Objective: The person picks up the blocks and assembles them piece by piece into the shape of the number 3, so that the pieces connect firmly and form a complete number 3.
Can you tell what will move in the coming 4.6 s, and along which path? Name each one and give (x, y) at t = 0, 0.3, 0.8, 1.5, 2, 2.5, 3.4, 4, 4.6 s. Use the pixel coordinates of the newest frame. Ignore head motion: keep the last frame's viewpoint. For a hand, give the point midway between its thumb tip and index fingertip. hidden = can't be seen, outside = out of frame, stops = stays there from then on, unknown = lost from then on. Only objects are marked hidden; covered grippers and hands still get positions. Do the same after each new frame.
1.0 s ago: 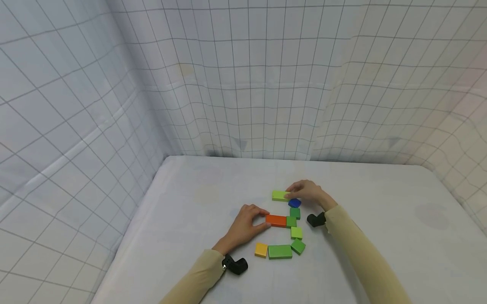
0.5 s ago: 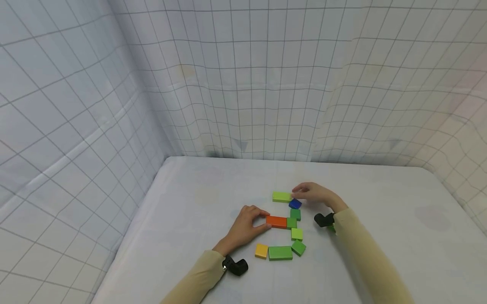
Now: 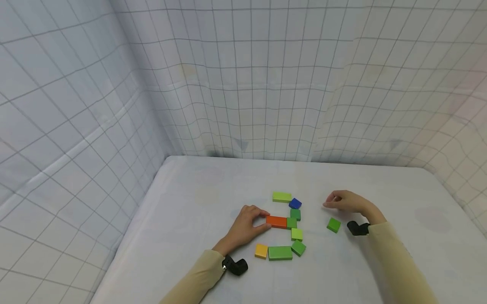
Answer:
small green square block: (334, 225) (334, 225) (331, 222) (310, 197) (305, 193) (290, 185) (269, 185) (267, 192) (267, 194)
right hand: (316, 205) (321, 217) (322, 223) (302, 200) (299, 195) (286, 186) (264, 186) (260, 191) (261, 193)

